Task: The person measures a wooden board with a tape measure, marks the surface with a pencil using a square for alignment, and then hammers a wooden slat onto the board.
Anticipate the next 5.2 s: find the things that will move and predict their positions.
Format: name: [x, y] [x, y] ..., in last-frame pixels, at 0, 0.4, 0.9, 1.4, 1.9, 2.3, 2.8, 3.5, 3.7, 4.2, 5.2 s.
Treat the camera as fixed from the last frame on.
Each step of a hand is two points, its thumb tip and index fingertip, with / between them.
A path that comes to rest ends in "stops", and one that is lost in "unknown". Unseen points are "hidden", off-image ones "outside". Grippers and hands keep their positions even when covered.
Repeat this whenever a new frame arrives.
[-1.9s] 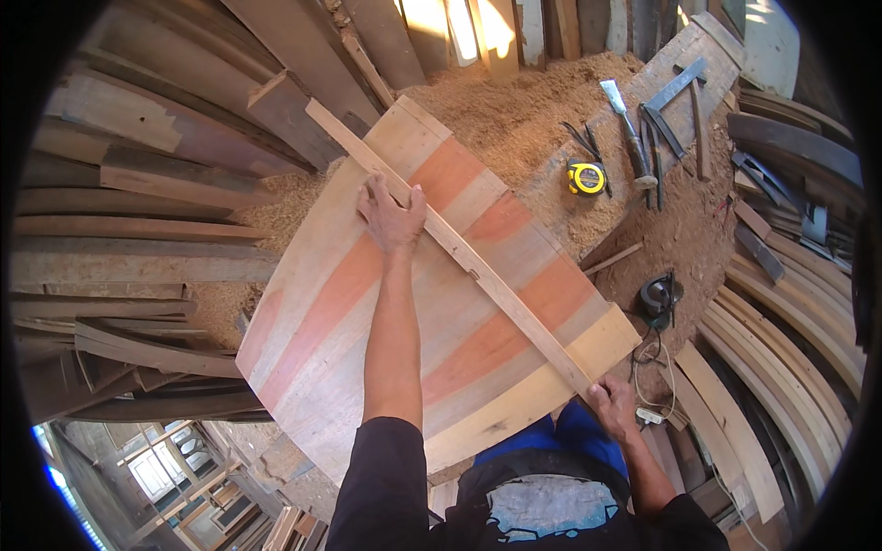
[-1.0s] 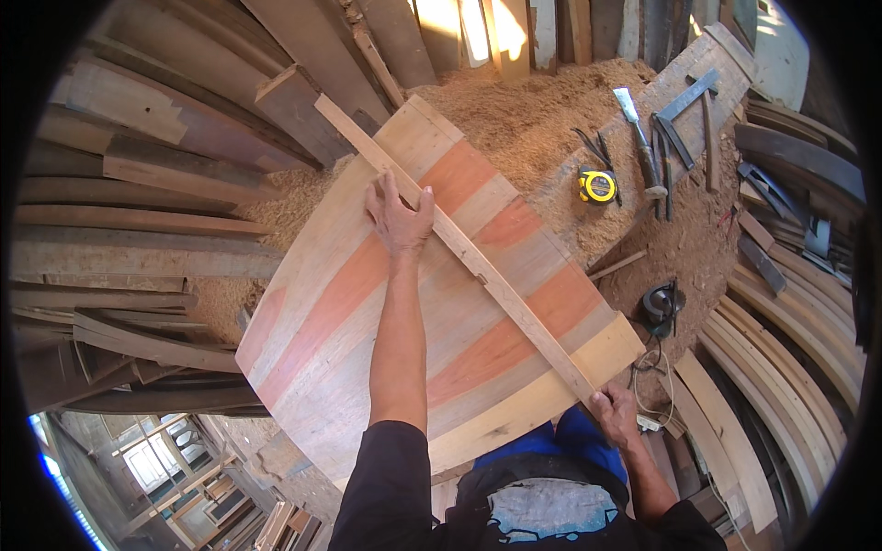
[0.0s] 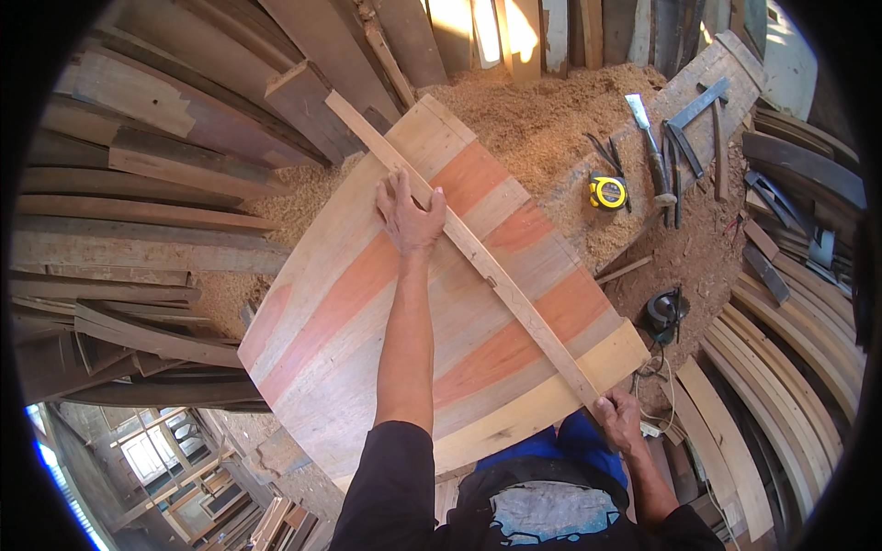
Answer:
hammer with wooden handle: [719, 141] [719, 141] [719, 141] [719, 141] [719, 141] [719, 141] [719, 141] [740, 135] [745, 130] [750, 131] [484, 154]
right hand: [602, 402]/[602, 403] [602, 401]/[602, 403] [603, 402]/[603, 405] [604, 402]/[604, 405] [618, 382]/[627, 386] [631, 378]/[637, 378] [699, 231]/[712, 219] [735, 166]/[744, 160] [744, 167]/[753, 161] [744, 164]/[752, 163] [512, 197]/[509, 156]

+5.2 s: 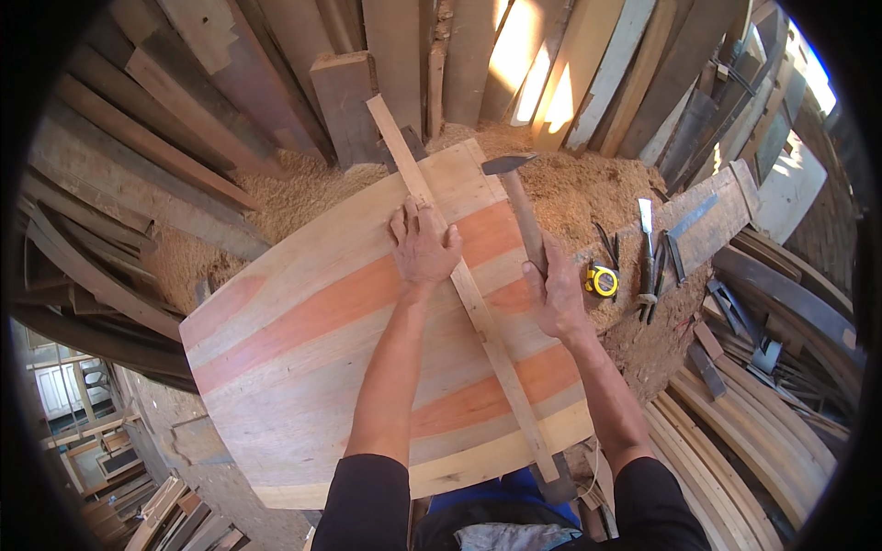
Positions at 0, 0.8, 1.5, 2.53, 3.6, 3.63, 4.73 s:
long thin wooden slat: [470, 296] [470, 286] [470, 296] [471, 305] [482, 339] stops
hammer with wooden handle: [525, 220] [462, 212] [463, 219] [553, 330] [572, 432] stops
left hand: [452, 230]/[428, 206] [451, 230]/[429, 205] [454, 231]/[431, 209] [435, 220]/[411, 197] [516, 433]/[503, 402] [516, 433]/[506, 403] [523, 436]/[515, 406]
right hand: [528, 265]/[538, 227] [487, 249]/[481, 206] [487, 250]/[477, 210] [552, 364]/[561, 357] [548, 457]/[558, 447] [548, 457]/[557, 446] [546, 454]/[550, 442]

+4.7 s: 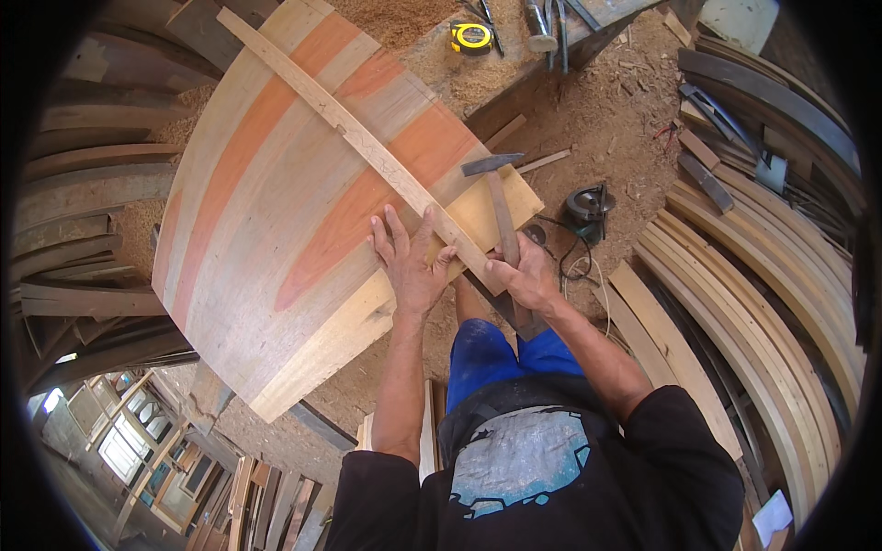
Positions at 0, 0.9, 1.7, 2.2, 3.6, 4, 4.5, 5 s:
long thin wooden slat: [365, 143] [362, 138] [367, 135] [366, 133] [363, 127] [354, 120] stops
hammer with wooden handle: [503, 216] [501, 211] [513, 235] [506, 240] [512, 230] [425, 133] [376, 109] [376, 110]
left hand: [457, 248]/[433, 212] [475, 259]/[460, 263] [481, 253]/[465, 258] [482, 251]/[466, 256] [481, 252]/[461, 250] [399, 145]/[350, 141] [399, 145]/[354, 136] unknown
right hand: [492, 265]/[498, 252] [491, 258]/[497, 244] [544, 270]/[536, 231] [538, 270]/[524, 231] [525, 258]/[520, 224] [458, 175]/[444, 119] [414, 138]/[388, 98] [412, 134]/[384, 95]

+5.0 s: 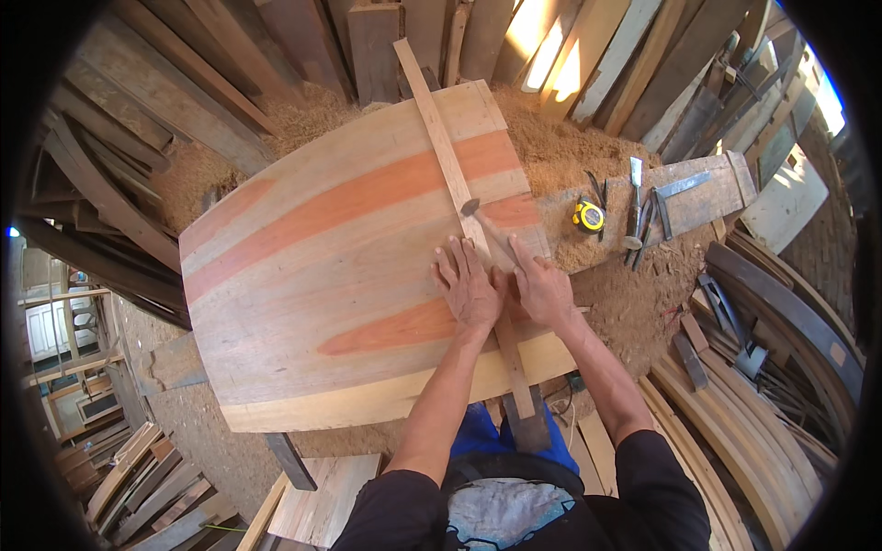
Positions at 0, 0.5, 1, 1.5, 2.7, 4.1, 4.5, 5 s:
long thin wooden slat: [469, 225] [469, 224] [470, 224] [463, 222] [469, 221] [437, 219] [422, 224] [414, 220]
hammer with wooden handle: [500, 240] [497, 239] [526, 228] [483, 164] [459, 143] [463, 154] [501, 176] [464, 180]
right hand: [516, 272]/[516, 233] [517, 274]/[515, 234] [529, 267]/[540, 225] [503, 208]/[503, 163] [481, 177]/[476, 136] [478, 196]/[479, 153] [498, 220]/[514, 178] [482, 225]/[480, 186]

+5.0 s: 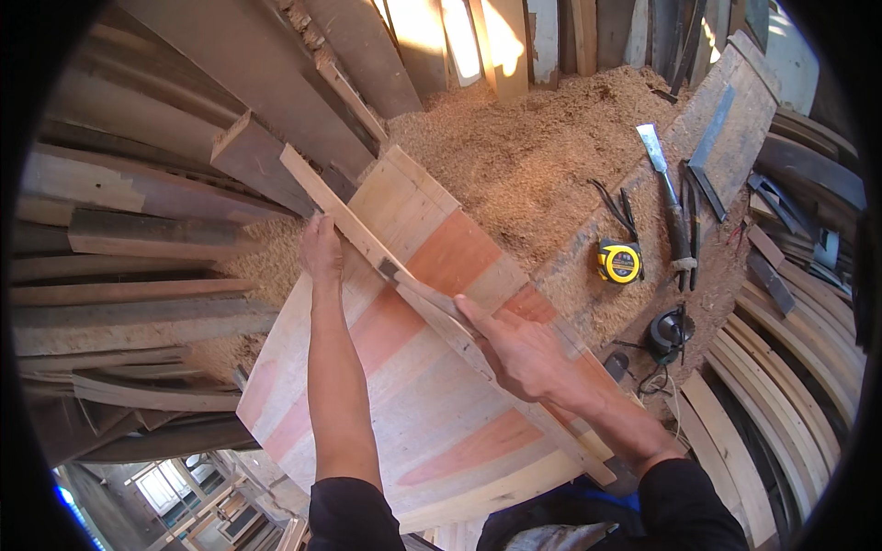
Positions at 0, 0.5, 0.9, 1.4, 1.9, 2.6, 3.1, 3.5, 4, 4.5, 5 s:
long thin wooden slat: [430, 309] [439, 316] [463, 313] stops
hammer with wooden handle: [444, 304] [698, 216] [717, 178] [720, 194] stops
yellow tape measure: [620, 263] [620, 263] [620, 263] [620, 263] [620, 263] [680, 362] [647, 460] [709, 367] [673, 389] [665, 385] [663, 384]
left hand: [325, 209]/[333, 218] [328, 203]/[330, 220] [314, 205]/[298, 209] [439, 343]/[401, 323] [453, 349]/[413, 333] [469, 377]/[439, 366] [630, 456]/[628, 442] [567, 431]/[566, 427] [571, 433]/[575, 420] [580, 431]/[577, 432] [578, 431]/[577, 431]
right hand: [489, 347]/[465, 301] [687, 279]/[700, 241] [728, 220]/[739, 190] [705, 234]/[720, 202] [669, 231]/[677, 211] [676, 364]/[661, 331] [644, 475]/[636, 440] [699, 377]/[683, 361] [669, 396]/[653, 380] [662, 395]/[645, 378] [661, 392]/[641, 380]

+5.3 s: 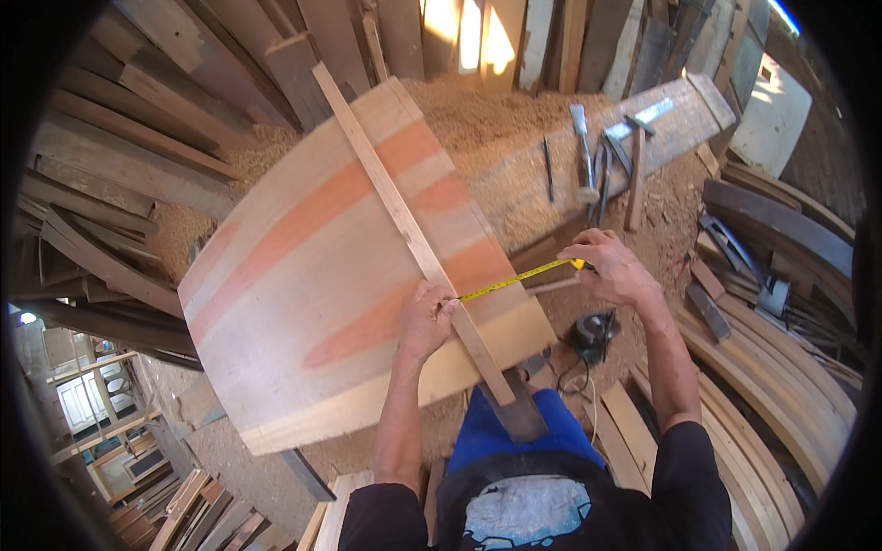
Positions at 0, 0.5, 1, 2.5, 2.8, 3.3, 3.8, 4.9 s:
yellow tape measure: [586, 262] [501, 91] [458, 62] [659, 134] [661, 124] stops
left hand: [459, 307]/[455, 302] [433, 236]/[401, 208] [432, 244]/[406, 213] [417, 247]/[393, 209] [420, 244]/[397, 207] [415, 231]/[391, 197] [430, 222]/[400, 190] [414, 222]/[392, 191]
right hand: [582, 277]/[564, 257] [501, 96]/[487, 85] [458, 66]/[443, 61] [661, 140]/[674, 132] [638, 147]/[644, 137] [510, 287]/[507, 300] [528, 287]/[537, 293] [545, 335]/[566, 314]

